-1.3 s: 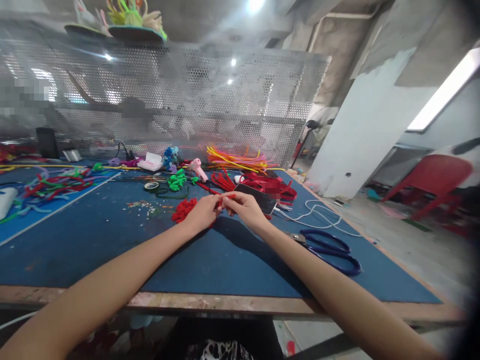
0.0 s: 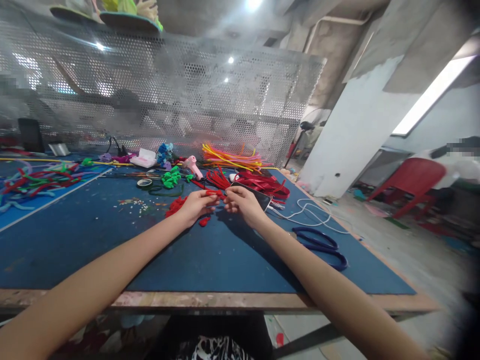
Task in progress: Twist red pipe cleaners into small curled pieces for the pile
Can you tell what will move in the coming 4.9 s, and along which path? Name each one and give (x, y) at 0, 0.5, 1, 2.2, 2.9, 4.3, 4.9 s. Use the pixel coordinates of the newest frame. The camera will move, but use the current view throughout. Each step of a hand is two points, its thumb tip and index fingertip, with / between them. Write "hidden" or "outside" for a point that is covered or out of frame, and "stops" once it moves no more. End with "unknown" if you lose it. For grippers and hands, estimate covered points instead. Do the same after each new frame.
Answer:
right hand: (224, 192)/(226, 193) (220, 193)/(221, 199) (223, 194)/(222, 196) (238, 192)/(233, 194) (223, 197)/(223, 200) stops

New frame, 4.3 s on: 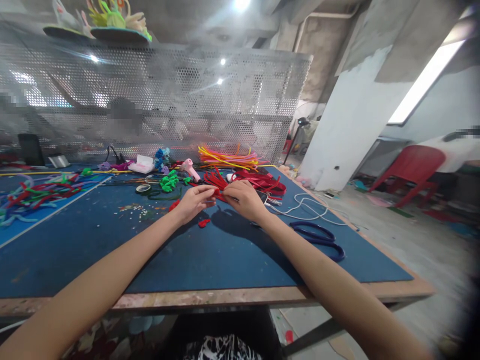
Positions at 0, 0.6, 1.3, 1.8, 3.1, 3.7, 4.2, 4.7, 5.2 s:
red pipe cleaner being curled: (217, 193) (216, 194) (217, 195) (217, 195) (216, 202) (218, 195) (209, 193) (201, 187) (195, 183)
blue-handled scissors: (309, 236) (309, 236) (309, 236) (309, 236) (309, 236) (309, 236) (309, 236) (298, 236) (277, 235)
left hand: (217, 193)/(216, 190) (219, 197)/(214, 194) (220, 196)/(219, 193) (217, 193)/(213, 194) (217, 204)/(216, 206) (218, 198)/(220, 199) (205, 188)/(205, 187) (204, 187)/(202, 185) (195, 182)/(194, 181)
right hand: (223, 196)/(220, 199) (220, 195)/(217, 196) (218, 195)/(216, 195) (222, 193)/(222, 194) (219, 203)/(218, 207) (217, 195)/(222, 202) (292, 229)/(286, 220) (313, 242)/(295, 226) (285, 238)/(289, 238)

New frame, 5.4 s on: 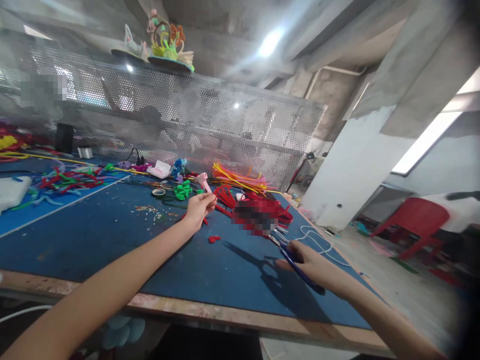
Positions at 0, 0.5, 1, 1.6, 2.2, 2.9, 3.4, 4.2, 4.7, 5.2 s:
red pipe cleaner being curled: (215, 199) (216, 196) (228, 204) (230, 206) (223, 203) (239, 216) (238, 216) (197, 195) hidden hidden
blue-handled scissors: (289, 256) (236, 221) (239, 222) (242, 223) (251, 215) (240, 237) stops
pile of curled red pieces: (201, 217) (201, 217) (201, 217) (201, 217) (201, 217) (201, 217) (201, 217) (201, 217) (204, 224) (197, 232)
left hand: (218, 195)/(215, 196) (218, 196)/(216, 194) (231, 202)/(227, 201) (233, 203)/(228, 202) (225, 201)/(223, 200) (243, 219)/(240, 221) (239, 218)/(239, 220) (203, 189)/(201, 194) (212, 191)/(212, 210) (215, 214)/(221, 213)
right hand: (277, 259)/(287, 258) (221, 216)/(229, 224) unknown

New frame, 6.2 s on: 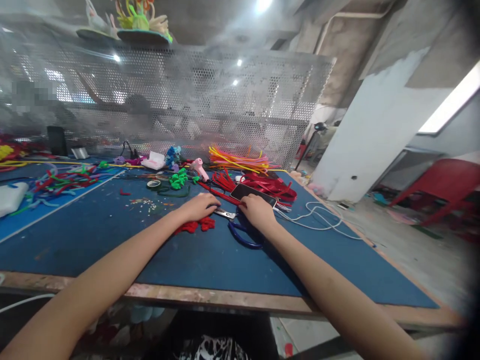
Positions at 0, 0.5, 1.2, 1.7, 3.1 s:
left hand: (215, 205)/(219, 203) (217, 207)/(221, 207) (137, 183)/(140, 179) (81, 184)/(85, 178) (188, 207)/(194, 194)
right hand: (241, 205)/(240, 207) (245, 205)/(248, 200) (235, 212)/(238, 216) (233, 216)/(236, 219) (228, 214)/(222, 214)

